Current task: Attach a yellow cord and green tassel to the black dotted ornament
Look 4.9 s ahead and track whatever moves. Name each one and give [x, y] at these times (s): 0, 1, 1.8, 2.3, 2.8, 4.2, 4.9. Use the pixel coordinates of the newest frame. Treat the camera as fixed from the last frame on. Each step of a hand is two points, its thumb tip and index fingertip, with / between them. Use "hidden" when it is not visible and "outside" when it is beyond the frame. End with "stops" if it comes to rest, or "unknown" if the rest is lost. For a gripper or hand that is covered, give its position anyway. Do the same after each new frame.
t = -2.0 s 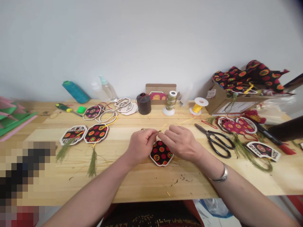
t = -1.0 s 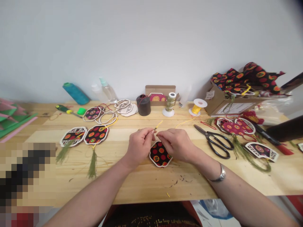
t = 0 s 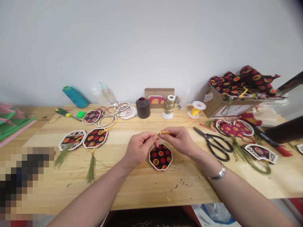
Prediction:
left hand: [157, 137]/[159, 143] [157, 134]/[160, 140] [157, 137]/[159, 142] [154, 136]/[157, 138] [154, 136]/[156, 139] [158, 140]/[163, 143] [152, 134]/[155, 136]
right hand: [160, 134]/[158, 138] [158, 133]/[158, 138] [158, 133]/[158, 136] [157, 137]/[158, 141] [158, 138]/[155, 143] [163, 141]/[160, 142] [162, 139]/[161, 146]

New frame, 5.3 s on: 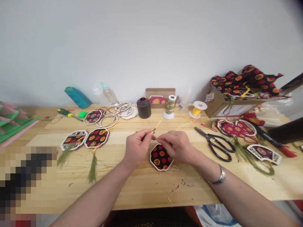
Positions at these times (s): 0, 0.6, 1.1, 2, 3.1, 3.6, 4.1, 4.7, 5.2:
green tassel with yellow cord: [154, 131] [149, 125] [146, 124] [140, 121] [143, 121] [143, 122] [146, 124] [150, 126] [164, 143]
black-handled scissors: [214, 143] [214, 143] [214, 143] hidden [193, 135] [164, 135] [210, 134] [212, 135] [212, 135]
left hand: [153, 133]/[156, 135] [151, 129]/[152, 130] [149, 127]/[149, 128] [142, 125]/[142, 124] [145, 125]/[146, 127] [146, 126]/[145, 128] [149, 128]/[150, 128] [151, 129]/[152, 132] [165, 146]/[165, 153]
right hand: [161, 141]/[158, 143] [167, 130]/[165, 133] [175, 119]/[173, 121] [193, 132]/[192, 126] [197, 143]/[196, 132] [166, 140]/[171, 136] [211, 136]/[215, 137] [157, 142]/[157, 148] [165, 138]/[165, 143]

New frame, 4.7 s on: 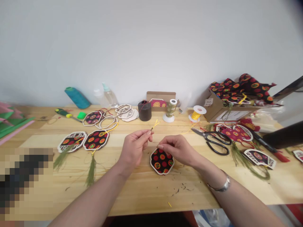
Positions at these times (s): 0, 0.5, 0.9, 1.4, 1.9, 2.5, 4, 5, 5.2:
green tassel with yellow cord: [152, 129] [166, 147] [163, 141] [159, 137] [161, 135] [160, 136] stops
left hand: [153, 132]/[154, 135] [166, 149]/[166, 156] [165, 144]/[166, 146] [162, 138]/[162, 141] [160, 138]/[162, 139] stops
right hand: [159, 146]/[159, 151] [168, 142]/[167, 146] [165, 141]/[166, 144] [163, 140]/[163, 145] [163, 141]/[165, 146] [163, 140]/[163, 141] [167, 141]/[164, 145] [164, 141]/[165, 145] [164, 142]/[164, 146]

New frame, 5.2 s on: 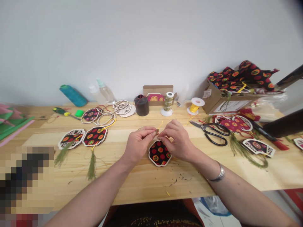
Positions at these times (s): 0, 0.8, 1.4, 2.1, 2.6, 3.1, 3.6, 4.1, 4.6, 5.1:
left hand: [156, 133]/[159, 133] [156, 134]/[160, 134] [156, 135]/[160, 134] [154, 132]/[156, 131] [154, 129]/[154, 129] [157, 132]/[158, 135] [157, 132]/[159, 134] [157, 134]/[159, 134] [156, 134]/[159, 135] [156, 135]/[161, 137]
right hand: [160, 135]/[160, 139] [158, 134]/[160, 136] [158, 134]/[160, 133] [160, 132]/[159, 129] [162, 128]/[161, 128] [163, 136]/[157, 138] [161, 135]/[159, 140] [160, 133]/[161, 137] [162, 135]/[163, 138] [160, 135]/[160, 138]

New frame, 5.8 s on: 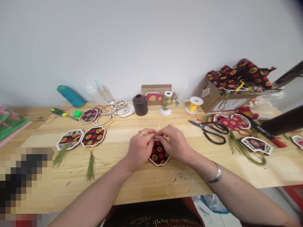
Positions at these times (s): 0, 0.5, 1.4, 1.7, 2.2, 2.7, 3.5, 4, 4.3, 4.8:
green tassel with yellow cord: [157, 133] [156, 134] [155, 132] [153, 128] [152, 128] [153, 128] [153, 128] [153, 128] [155, 129] [155, 131]
left hand: [154, 136]/[160, 136] [154, 137]/[161, 137] [154, 134]/[158, 134] [153, 131]/[155, 131] [152, 130]/[153, 130] [153, 131]/[153, 130] [151, 131]/[154, 130] [152, 131]/[155, 131] [153, 132]/[156, 133] [153, 134]/[156, 135]
right hand: [158, 135]/[157, 138] [158, 136]/[157, 137] [157, 138]/[155, 141] [156, 141]/[154, 145] [153, 149]/[152, 153] [153, 152]/[152, 160] [156, 133]/[157, 121] [158, 144]/[151, 148] [156, 146]/[153, 152] [155, 150]/[156, 157]

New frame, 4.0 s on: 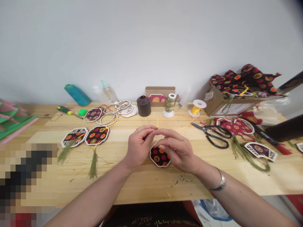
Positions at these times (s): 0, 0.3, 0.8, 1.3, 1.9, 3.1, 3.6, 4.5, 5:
green tassel with yellow cord: [157, 129] [159, 130] [159, 132] [159, 130] [161, 131] [170, 129] [162, 135] [154, 135] [157, 136]
left hand: [155, 132]/[158, 132] [156, 133]/[160, 134] [156, 135]/[160, 136] [157, 133]/[160, 133] [161, 134]/[163, 138] [165, 141]/[167, 147] [162, 135]/[168, 143] [158, 132]/[158, 133] [162, 135]/[160, 140]
right hand: [163, 145]/[155, 148] [160, 147]/[157, 153] [159, 150]/[160, 158] [154, 163]/[155, 165] [161, 132]/[160, 134] [178, 116]/[175, 123] [169, 129]/[164, 131] [159, 145]/[155, 146] [160, 135]/[160, 132]

